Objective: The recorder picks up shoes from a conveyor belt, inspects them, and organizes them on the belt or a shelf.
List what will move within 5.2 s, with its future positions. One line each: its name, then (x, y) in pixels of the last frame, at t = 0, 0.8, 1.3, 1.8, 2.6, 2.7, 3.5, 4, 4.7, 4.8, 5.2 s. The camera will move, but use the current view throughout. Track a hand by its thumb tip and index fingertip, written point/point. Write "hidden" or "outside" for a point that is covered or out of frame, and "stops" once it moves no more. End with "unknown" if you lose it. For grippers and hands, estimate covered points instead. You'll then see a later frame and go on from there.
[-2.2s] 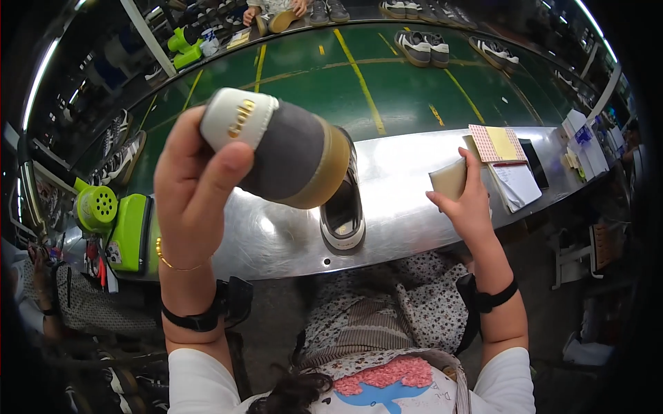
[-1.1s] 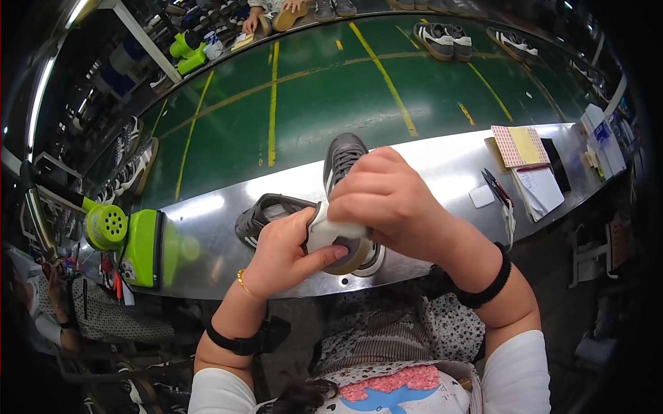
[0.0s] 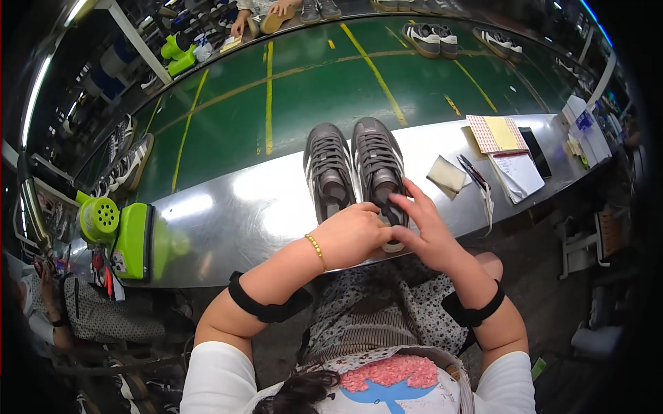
grey sneaker with white stripes: (328, 176) (340, 187) (388, 129) (387, 60) (414, 66) stops
grey sneaker with white stripes: (379, 174) (387, 166) (361, 194) (421, 57) (441, 59) stops
pair of grey sneakers: hidden hidden hidden hidden hidden hidden (186, 106) (186, 106) (188, 116) (188, 120) (182, 119)
left hand: (383, 249)/(386, 237) (307, 242)/(306, 227) (295, 245)/(294, 239) (294, 249)/(294, 245) (290, 248)/(292, 246) (289, 249)/(291, 247) (288, 247)/(289, 243) (204, 136)/(194, 122) (207, 111)/(188, 101) (199, 116)/(180, 109) (198, 112)/(177, 111)
right hand: (402, 223)/(403, 187) (364, 247)/(372, 217) (465, 174)/(419, 144) (410, 81)/(417, 57) (348, 168)/(344, 157) (352, 112)/(339, 113) (345, 121)/(334, 128) (348, 127)/(343, 132) (341, 139)/(338, 145) (338, 140)/(334, 146) (327, 142)/(324, 148)

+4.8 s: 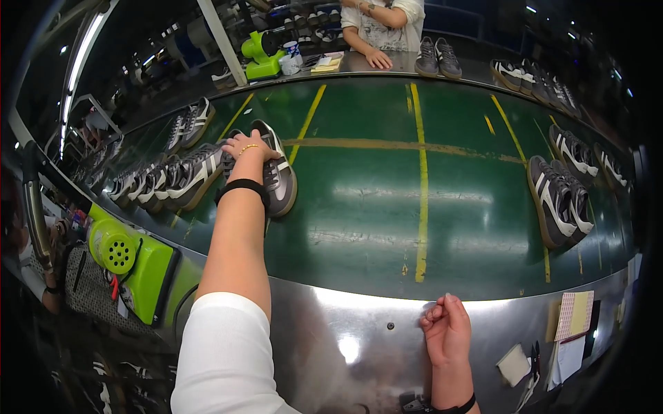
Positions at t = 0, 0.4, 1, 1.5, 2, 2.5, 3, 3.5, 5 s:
pair of grey sneakers: (264, 171) (257, 173) (262, 407) (266, 406) hidden hidden hidden hidden hidden
grey sneaker with white stripes: (179, 178) (179, 178) (179, 178) (179, 178) (179, 178) (179, 178) (179, 178) (179, 178) (206, 204)
grey sneaker with white stripes: (200, 176) (200, 176) (200, 176) (200, 176) (200, 176) (200, 176) (200, 176) (200, 176) (244, 206)
left hand: (279, 156)/(257, 135) (280, 155)/(252, 140) (246, 362)/(251, 360) (309, 401)/(290, 366) unknown
right hand: (452, 294)/(446, 302) (440, 291)/(434, 297) (423, 277)/(419, 273) (414, 266)/(414, 259) (410, 247)/(418, 234) (421, 223)/(425, 220) (420, 217)/(428, 220) (411, 255)/(424, 251) (358, 319)/(381, 279)

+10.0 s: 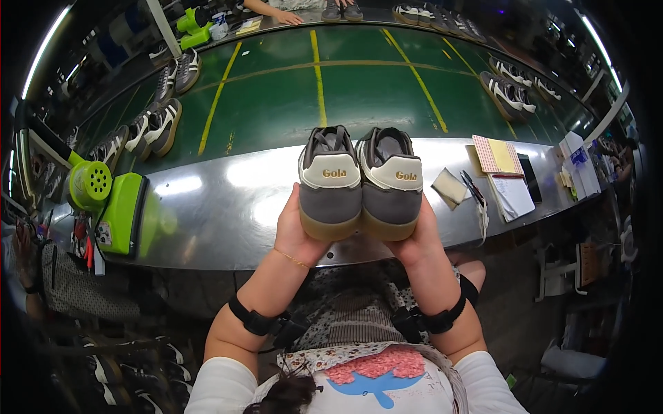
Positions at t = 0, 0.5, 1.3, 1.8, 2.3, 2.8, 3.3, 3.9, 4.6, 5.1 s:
grey sneaker with white stripes: (329, 183) (249, 211) stops
grey sneaker with white stripes: (391, 183) (381, 184) (355, 183) (343, 182) (332, 179) (314, 167) (292, 164) (292, 167) (312, 191) (304, 201)
left hand: (298, 183)/(330, 171) (307, 191)/(273, 156) (374, 246)/(369, 213) (365, 250)/(359, 230) (355, 257)/(346, 237) (339, 254)/(334, 244) (325, 255)/(331, 252) (311, 250)/(309, 248) (284, 247)/(286, 208) (230, 230)/(226, 201)
right hand: (414, 182)/(382, 174) (418, 175)/(386, 170) (429, 233)/(437, 180) (416, 235)/(425, 185) (412, 241)/(418, 188) (392, 240)/(401, 205) (374, 238)/(380, 242) (365, 237)/(371, 240) (408, 225)/(404, 216) (334, 237)/(342, 222)

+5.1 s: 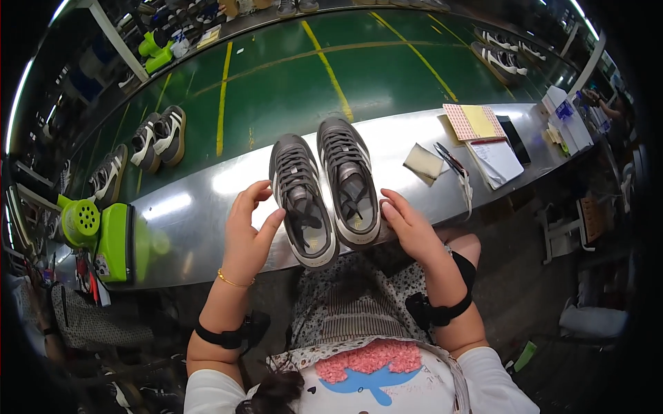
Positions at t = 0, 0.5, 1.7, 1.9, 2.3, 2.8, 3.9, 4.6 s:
grey sneaker with white stripes: (301, 199) (298, 190) (298, 199) (297, 198) (234, 197) (82, 298) (230, 195) (268, 202)
grey sneaker with white stripes: (347, 179) (345, 182) (367, 192) (365, 192) (338, 185) (342, 181) (339, 174) (331, 188)
left hand: (288, 218)/(277, 190) (289, 215)/(273, 193) (299, 279)/(269, 234) (300, 275)/(261, 230) (240, 253)/(218, 213) (96, 307)/(85, 315) (228, 256)/(191, 214) (265, 245)/(238, 205)
right hand: (386, 207)/(384, 193) (364, 209)/(372, 181) (366, 265)/(391, 217) (362, 269)/(385, 218) (359, 217)/(363, 183) (368, 200)/(367, 176) (358, 225)/(356, 182) (346, 232)/(337, 200)

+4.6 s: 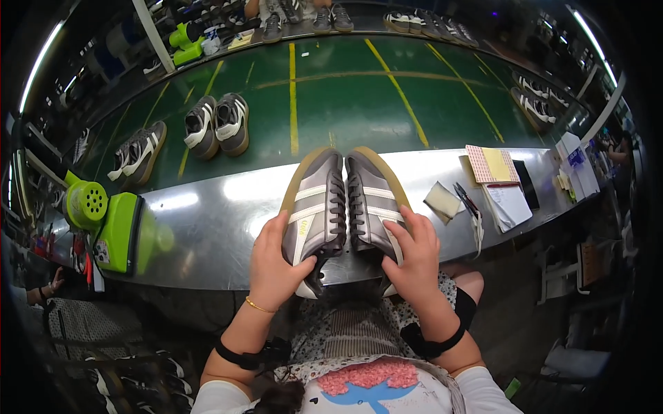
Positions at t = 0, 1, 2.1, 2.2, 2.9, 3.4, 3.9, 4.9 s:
grey sneaker with white stripes: (314, 215) (393, 132) (413, 79) stops
grey sneaker with white stripes: (377, 210) (376, 194) (443, 79) stops
grey sneaker with white stripes: (202, 126) (202, 126) (208, 121) (207, 119) (256, 207) (255, 231) (220, 226) (53, 252)
grey sneaker with white stripes: (232, 123) (232, 123) (235, 122) (236, 122) (305, 215) (314, 223) (329, 217) (338, 217)
left hand: (310, 258)/(289, 214) (242, 253)/(238, 243) (226, 153)/(217, 117) (229, 155)/(222, 122) (289, 283)/(292, 254) (255, 264)/(242, 229) (224, 265)/(224, 233) (51, 260)/(54, 254)
right hand: (392, 254)/(390, 223) (465, 189)/(437, 154) (444, 180)/(452, 182) (445, 207)/(453, 207) (363, 263)/(364, 253) (329, 250)/(341, 215) (343, 258)/(347, 220) (347, 242)/(361, 221)

